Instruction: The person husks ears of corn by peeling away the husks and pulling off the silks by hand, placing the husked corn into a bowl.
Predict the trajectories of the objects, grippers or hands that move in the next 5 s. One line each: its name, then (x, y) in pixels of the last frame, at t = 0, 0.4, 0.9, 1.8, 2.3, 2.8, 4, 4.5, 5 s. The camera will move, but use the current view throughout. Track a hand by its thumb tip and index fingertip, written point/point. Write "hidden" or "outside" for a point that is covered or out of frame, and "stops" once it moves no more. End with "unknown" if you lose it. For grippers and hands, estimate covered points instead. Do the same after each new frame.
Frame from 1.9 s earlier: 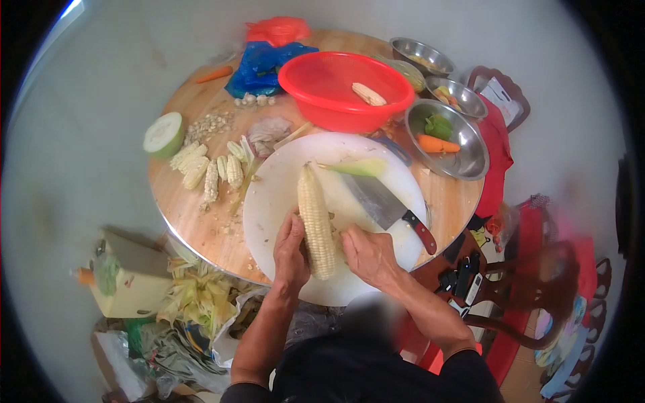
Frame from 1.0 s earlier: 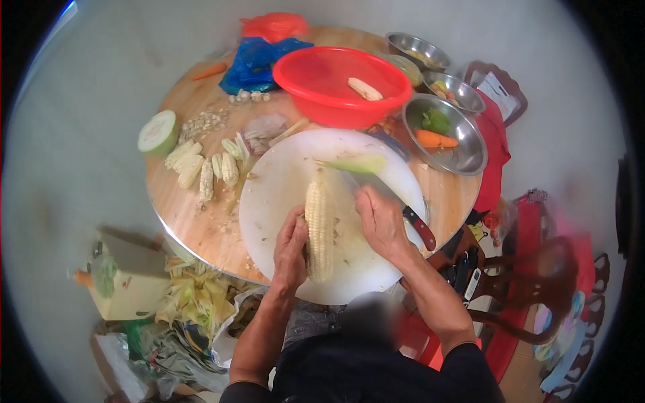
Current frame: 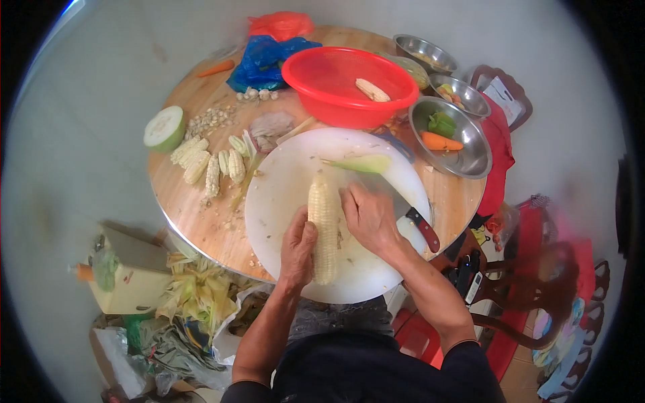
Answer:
large husked ear of corn: (324, 230) (323, 230) (315, 225) (316, 226) (310, 228) (310, 229) (320, 229) (314, 228) (321, 230)
left hand: (310, 218)/(324, 204) (309, 216)/(326, 208) (299, 208)/(311, 199) (299, 206)/(314, 198) (292, 207)/(313, 205) (299, 211)/(310, 202) (319, 219)/(314, 199) (313, 218)/(310, 199) (324, 224)/(316, 202)
right hand: (345, 194)/(349, 194) (329, 206)/(343, 202) (330, 257)/(345, 260) (327, 238)/(345, 232) (331, 225)/(341, 215) (323, 243)/(335, 242) (347, 211)/(353, 212) (333, 232)/(343, 232) (335, 206)/(347, 206)

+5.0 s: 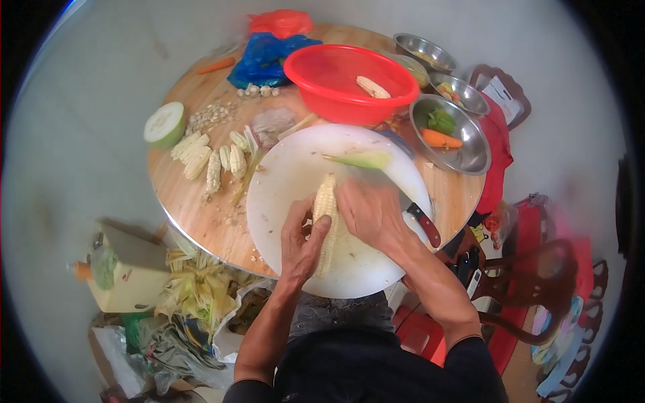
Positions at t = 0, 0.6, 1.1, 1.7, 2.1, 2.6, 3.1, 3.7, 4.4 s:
large husked ear of corn: (324, 224) (315, 223) (320, 225) (314, 212) (327, 195) (364, 204) (370, 198) (329, 187) (312, 195)
left hand: (328, 218)/(320, 196) (315, 212)/(311, 193) (307, 205)/(319, 201) (305, 195)/(312, 182) (305, 177)/(321, 170) (296, 178)/(310, 193) (357, 261)/(350, 259) (310, 185)/(317, 168) (293, 181)/(293, 174)
right hand: (340, 199)/(351, 200) (330, 226)/(341, 226) (332, 197)/(342, 197) (327, 245)/(338, 242) (341, 241)/(350, 211) (396, 224)/(367, 224) (403, 215)/(370, 219) (377, 213)/(359, 219) (361, 230)/(374, 187)

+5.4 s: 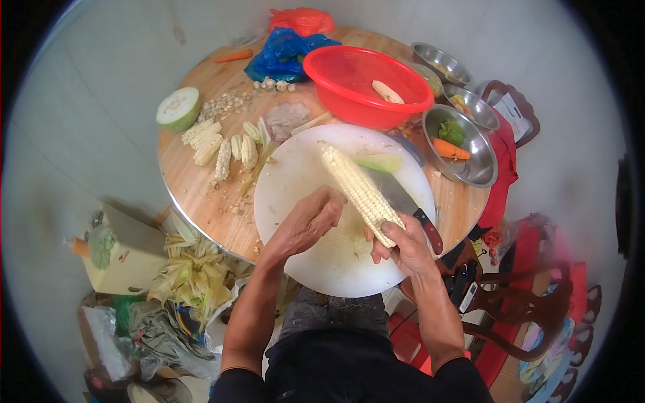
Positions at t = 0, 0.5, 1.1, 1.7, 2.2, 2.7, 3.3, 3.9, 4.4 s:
large husked ear of corn: (363, 195) (364, 197) (360, 206) (375, 202) (391, 197) (384, 202) (387, 200) (352, 204) (353, 208)
left hand: (338, 202)/(336, 216) (338, 203)/(336, 220) (314, 163)/(315, 186) (330, 165)/(331, 190) (360, 216)/(353, 228) (341, 165)/(341, 188) (371, 218)/(375, 218) (338, 208)/(355, 186) (354, 214)/(352, 190)
right hand: (383, 223)/(368, 219) (386, 225)/(370, 222) (383, 235)/(367, 229) (413, 218)/(371, 228) (424, 217)/(384, 230) (418, 222)/(378, 235) (418, 222)/(382, 235) (357, 246)/(365, 219) (380, 222)/(382, 211)

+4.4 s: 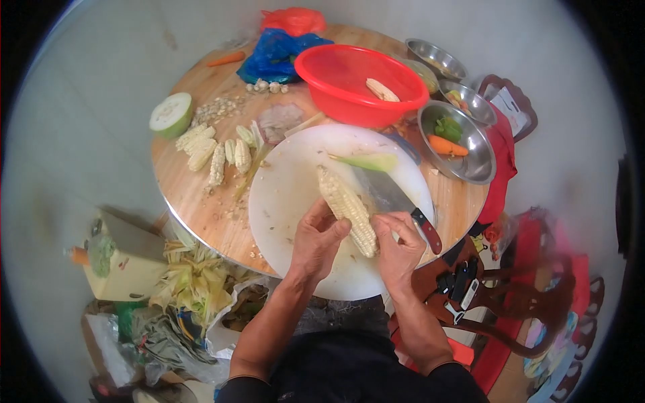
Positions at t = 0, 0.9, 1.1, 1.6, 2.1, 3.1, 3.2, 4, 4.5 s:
large husked ear of corn: (348, 212) (350, 223) (334, 217) (334, 212) (335, 209) (339, 218) (337, 220) (339, 229) (326, 222)
left hand: (348, 218)/(345, 193) (333, 208)/(351, 201) (316, 203)/(337, 200) (313, 199)/(330, 194) (319, 199)/(330, 189) (316, 202)/(341, 205) (318, 203)/(343, 207) (322, 207)/(346, 206) (300, 199)/(333, 203)
right hand: (376, 225)/(377, 214) (361, 192)/(372, 206) (354, 229)/(361, 236) (347, 223)/(359, 227) (349, 218)/(364, 224) (358, 194)/(362, 200) (364, 192)/(368, 200) (357, 188)/(360, 187) (341, 248)/(351, 248)

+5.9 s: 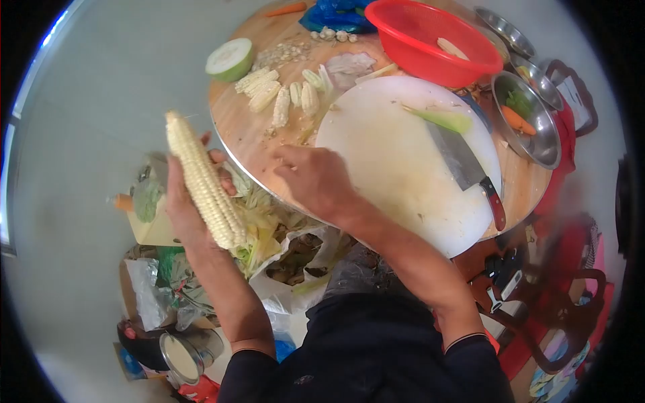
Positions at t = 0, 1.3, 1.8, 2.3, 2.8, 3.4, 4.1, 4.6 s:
large husked ear of corn: (205, 182) (401, 194) (403, 189) (407, 193) (406, 192) (408, 192) (397, 191) (384, 203)
cleaver with red handle: (467, 169) (465, 166) (472, 184) (436, 168) (434, 165) (431, 169) (426, 165) (471, 171)
green corn husk leaf: (443, 120) (443, 120) (443, 120) (402, 111) (398, 110) (394, 113) (385, 111) (451, 115)
left hand: (167, 156)/(201, 133) (406, 208)/(405, 173) (403, 204)/(400, 174) (406, 210)/(403, 178) (407, 208)/(403, 177) (409, 207)/(405, 177) (399, 203)/(392, 179) (376, 186)/(392, 168)
right hand: (280, 179)/(281, 161) (492, 188)/(494, 174) (491, 211)/(494, 207) (459, 201)/(466, 206) (456, 199)/(463, 203) (451, 200)/(460, 206) (440, 188)/(443, 195) (484, 179)/(482, 198)

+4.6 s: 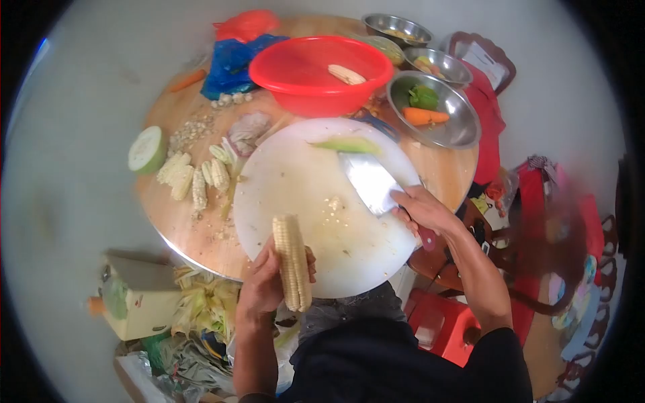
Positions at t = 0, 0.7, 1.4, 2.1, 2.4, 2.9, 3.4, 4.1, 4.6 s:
large husked ear of corn: (292, 263) (326, 244) (346, 228) (335, 203) (337, 196) (330, 209) (333, 59) (326, 85) hidden
left hand: (274, 256)/(295, 226) (327, 266)/(316, 222) (285, 215)/(291, 230) (315, 203)/(314, 215) (345, 248)/(335, 255) (322, 219)/(326, 183) (298, 210)/(308, 218) (265, 236)/(279, 225) unknown
right hand: (395, 195)/(400, 213) (327, 282)/(320, 229) (371, 250)/(332, 243) (345, 238)/(350, 204) (358, 228)/(360, 188) (345, 247)/(344, 226) (337, 80)/(353, 69) (351, 60)/(353, 62) (418, 318)/(419, 311)

